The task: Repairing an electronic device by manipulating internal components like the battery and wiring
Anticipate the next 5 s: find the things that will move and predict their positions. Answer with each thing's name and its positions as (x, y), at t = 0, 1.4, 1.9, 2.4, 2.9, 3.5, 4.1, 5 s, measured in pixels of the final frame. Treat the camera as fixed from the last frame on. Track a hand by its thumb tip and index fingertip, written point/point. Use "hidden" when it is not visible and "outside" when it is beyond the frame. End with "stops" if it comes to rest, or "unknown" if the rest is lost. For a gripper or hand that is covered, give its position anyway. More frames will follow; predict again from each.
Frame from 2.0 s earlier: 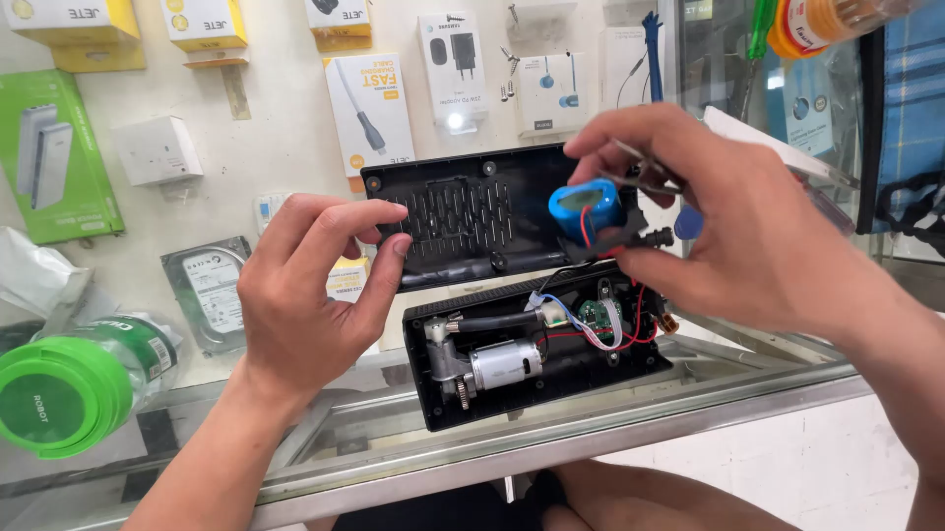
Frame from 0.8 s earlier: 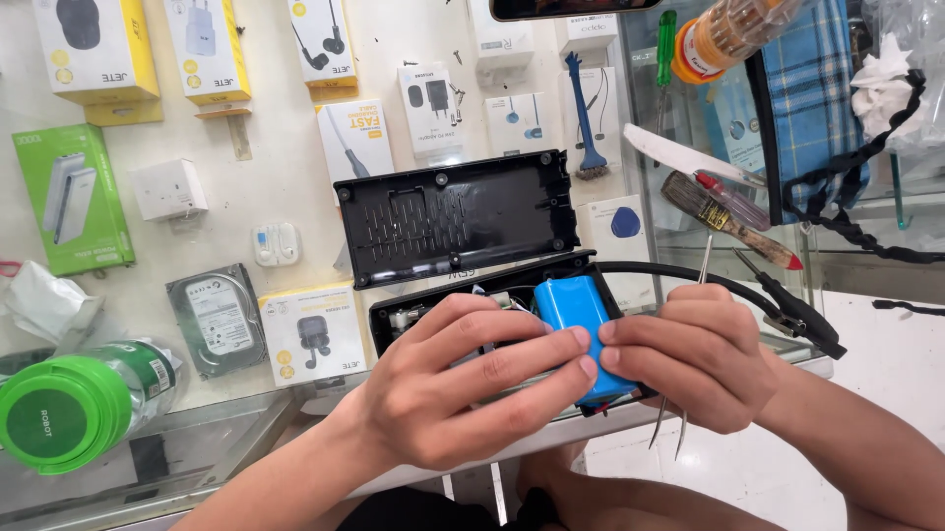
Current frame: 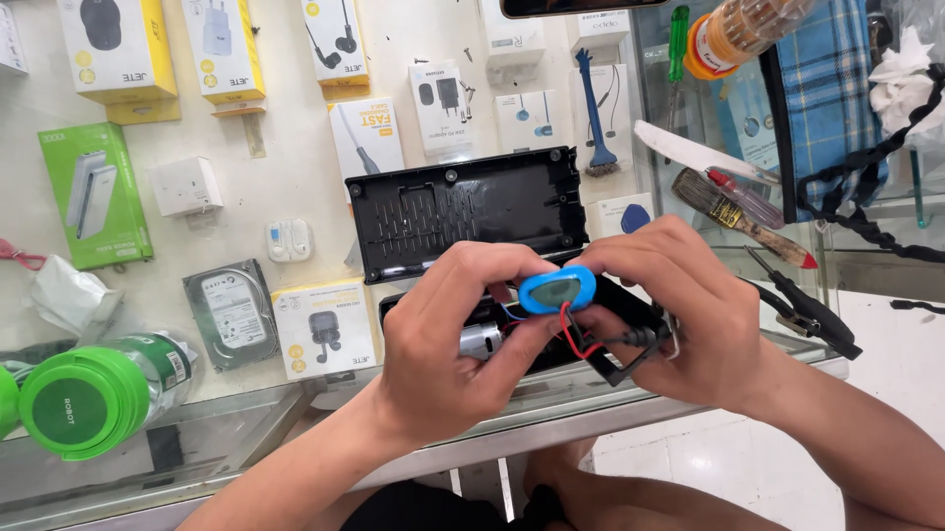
blue battery pack: (557, 291) (527, 254) (530, 265) (565, 325) (576, 354) (551, 330) (532, 293) (564, 331)
black plastic battery holder: (620, 322) (580, 265) (574, 264) (635, 325) (647, 356) (624, 340) (625, 314) (607, 328)
metal tweezers: (670, 333) (654, 256) (643, 261) (676, 346) (692, 369) (664, 372) (658, 339) (668, 388)
left hand: (551, 304)/(544, 280) (517, 265)/(504, 218) (515, 266)/(500, 240) (545, 344)/(554, 317) (572, 398)/(572, 382) (541, 346)/(543, 316) (532, 322)/(500, 285) (558, 371)/(537, 346)
right hand: (589, 308)/(586, 271) (586, 279)/(561, 223) (571, 278)/(559, 227) (597, 324)/(586, 288) (605, 336)/(599, 308) (584, 333)/(583, 294) (598, 300)/(586, 255) (585, 401)/(602, 354)

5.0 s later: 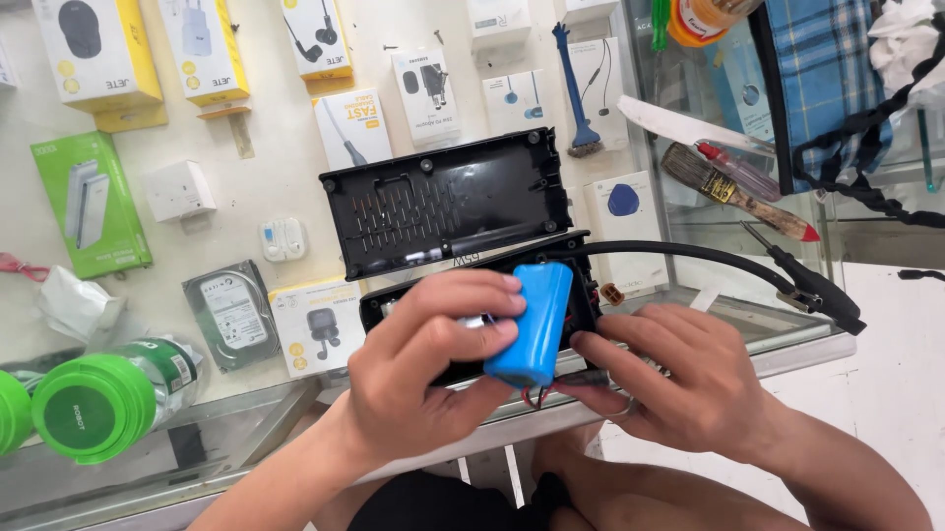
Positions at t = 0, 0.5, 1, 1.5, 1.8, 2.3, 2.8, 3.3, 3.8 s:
blue battery pack: (530, 324) (587, 380) (581, 367) (580, 352) (577, 345) (586, 349) (578, 341) (580, 321) (592, 319)
black plastic battery holder: (586, 317) (621, 377) (616, 363) (609, 346) (595, 339) (568, 324) (538, 308) (534, 322) (545, 319)
metal tweezers: (650, 376) (638, 408) (652, 396) (647, 405) (669, 394) (672, 339) (671, 332) (681, 299) (675, 283)
left hand: (524, 366)/(502, 341) (572, 441)/(569, 435) (573, 405)/(558, 422) (586, 394)/(568, 399) (579, 387)/(564, 394) (563, 365)/(552, 305) (558, 340)/(529, 253) (548, 371)/(533, 256) (545, 382)/(539, 258)
right hand: (565, 393)/(582, 344) (607, 389)/(612, 351) (610, 373)/(612, 355) (584, 419)/(587, 350) (609, 431)/(607, 339) (598, 408)/(595, 287) (599, 404)/(586, 282) (619, 379)/(577, 252) (628, 379)/(581, 256)

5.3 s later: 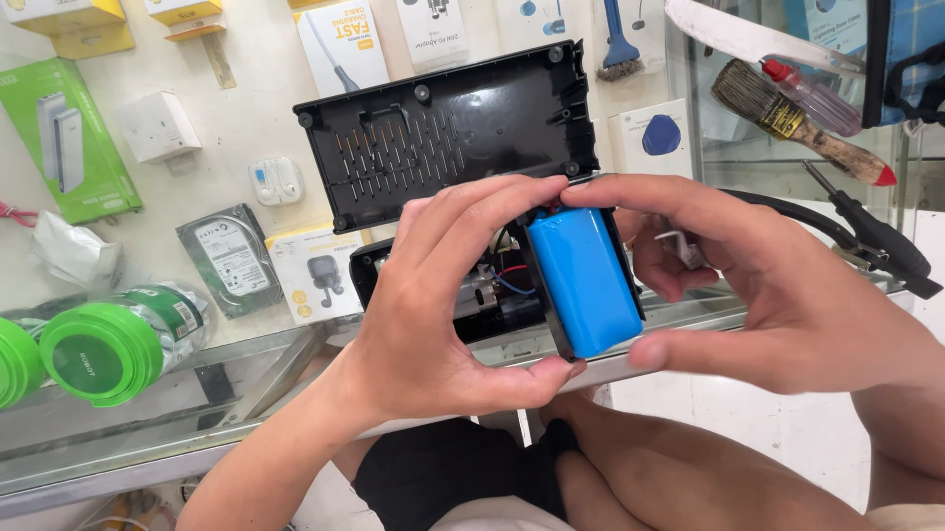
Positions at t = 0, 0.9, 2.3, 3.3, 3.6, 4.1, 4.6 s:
blue battery pack: (585, 282) (580, 287) (620, 254) (628, 241) (608, 255) (591, 285) (603, 297)
black plastic battery holder: (580, 280) (577, 287) (579, 283) (583, 280) (576, 274) (564, 286) (575, 303)
metal tweezers: (682, 245) (702, 267) hidden (677, 233) (663, 259) (666, 264) (704, 254)
left hand: (568, 358)/(549, 195) (579, 364)/(545, 207) (565, 356)/(550, 203) (574, 360)/(550, 252) (574, 351)/(557, 253) (568, 350)/(537, 204) (570, 343)/(563, 290)
right hand: (624, 349)/(576, 197) (650, 354)/(639, 188) (669, 306)/(592, 219) (622, 312)/(620, 207) (614, 324)/(589, 243) (600, 337)/(594, 226) (600, 333)/(628, 276)

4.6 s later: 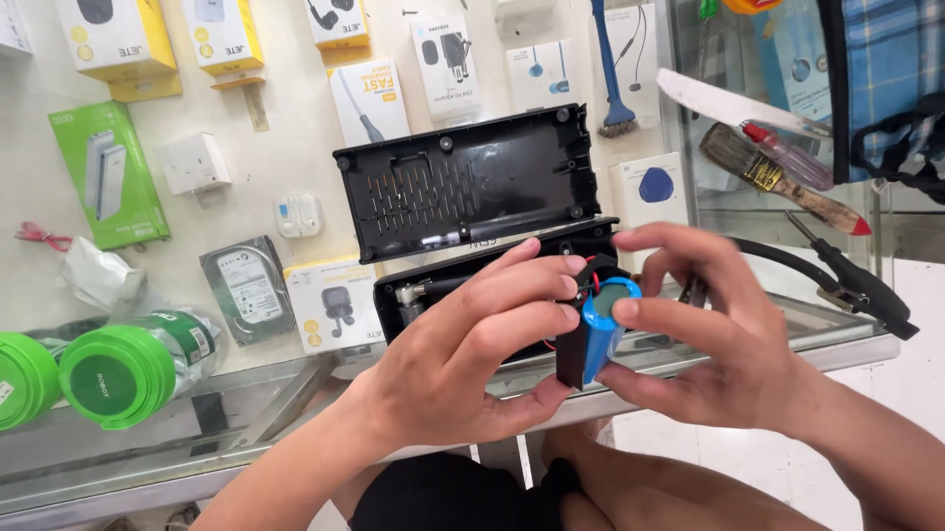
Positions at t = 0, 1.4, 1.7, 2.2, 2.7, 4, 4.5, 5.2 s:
blue battery pack: (602, 327) (619, 350) (603, 355) (603, 354) (590, 346) (566, 323) (570, 326) (636, 281)
black plastic battery holder: (577, 332) (612, 330) (600, 339) (594, 338) (587, 330) (565, 298) (551, 332) (634, 263)
metal tweezers: (691, 292) (710, 338) (694, 345) (684, 329) (674, 330) (653, 312) (628, 327) (666, 220)
left hand: (573, 368)/(567, 318) (611, 436)/(579, 319) (581, 379)/(559, 332) (585, 384)/(554, 342) (576, 372)/(555, 324) (561, 346)/(529, 295) (552, 336)/(516, 283) (571, 346)/(545, 293)
right hand: (600, 362)/(624, 309) (619, 365)/(644, 306) (603, 382)/(640, 315) (588, 383)/(585, 351) (588, 376)/(589, 338) (588, 335)/(587, 276) (578, 370)/(560, 267) (701, 309)/(594, 219)

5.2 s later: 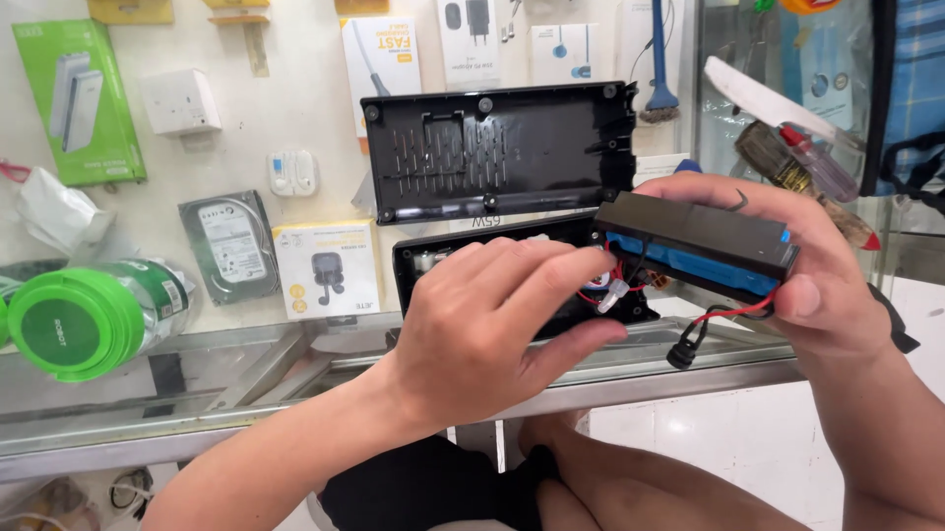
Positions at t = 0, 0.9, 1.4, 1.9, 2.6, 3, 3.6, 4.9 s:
blue battery pack: (694, 263) (698, 278) (702, 257) (709, 276) (694, 327) (688, 293) (670, 270) (688, 262)
black plastic battery holder: (694, 243) (693, 258) (696, 244) (700, 276) (693, 311) (685, 275) (674, 251) (689, 242)
metal tweezers: (737, 201) hidden hidden (741, 232) hidden hidden (784, 294) (796, 263)
left hand: (625, 323)/(601, 266) (593, 321)/(575, 290) (568, 280)/(575, 293) (600, 288)/(593, 213) (600, 305)/(611, 272) (586, 280)/(599, 247) (580, 263)/(564, 276) (596, 310)/(570, 312)
right hand: (784, 293)/(642, 198) (784, 287)/(631, 222) (791, 266)/(640, 208) (801, 321)/(640, 217) (808, 346)/(637, 305) (809, 310)/(689, 278) (780, 315)/(696, 289) (663, 295)/(699, 258)

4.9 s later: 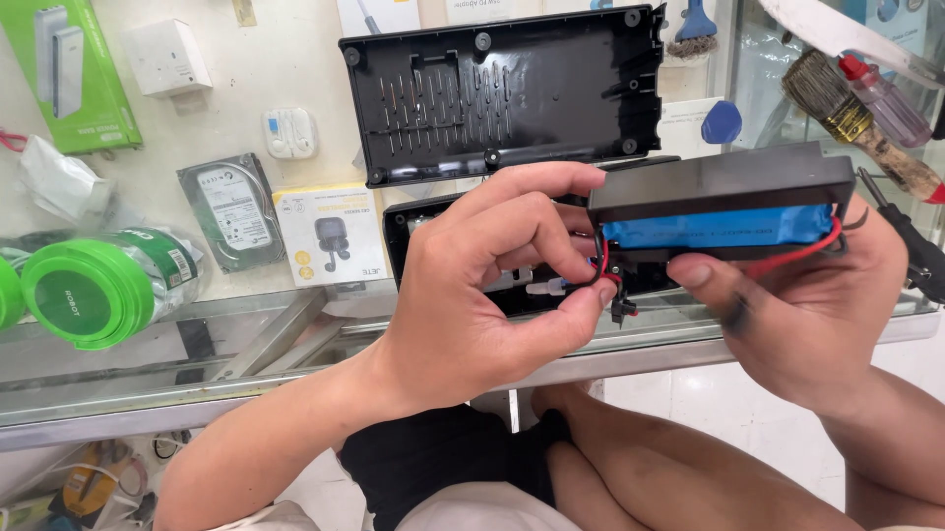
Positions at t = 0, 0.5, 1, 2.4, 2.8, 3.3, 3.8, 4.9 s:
blue battery pack: (716, 226) (723, 253) (693, 266) (660, 305) (646, 326) (640, 315) (690, 247) (638, 239)
black plastic battery holder: (719, 204) (720, 235) (676, 263) (675, 303) (654, 315) (649, 304) (700, 230) (643, 228)
metal tweezers: (849, 226) (873, 249) (840, 258) (793, 334) (750, 383) (754, 357) (809, 258) (757, 273)
left hand: (604, 287)/(574, 290) (606, 284)/(589, 193) (617, 280)/(622, 238) (630, 349)/(624, 375) (622, 385)/(619, 408) (619, 381)/(621, 390) (710, 301)/(729, 335) (551, 245)/(548, 253)
right hand: (686, 264)/(729, 221) (680, 273)/(715, 206) (667, 307)/(707, 234) (681, 368)/(711, 381) (660, 374)/(696, 317) (667, 369)/(695, 332) (743, 299)/(708, 239) (665, 264)/(680, 192)

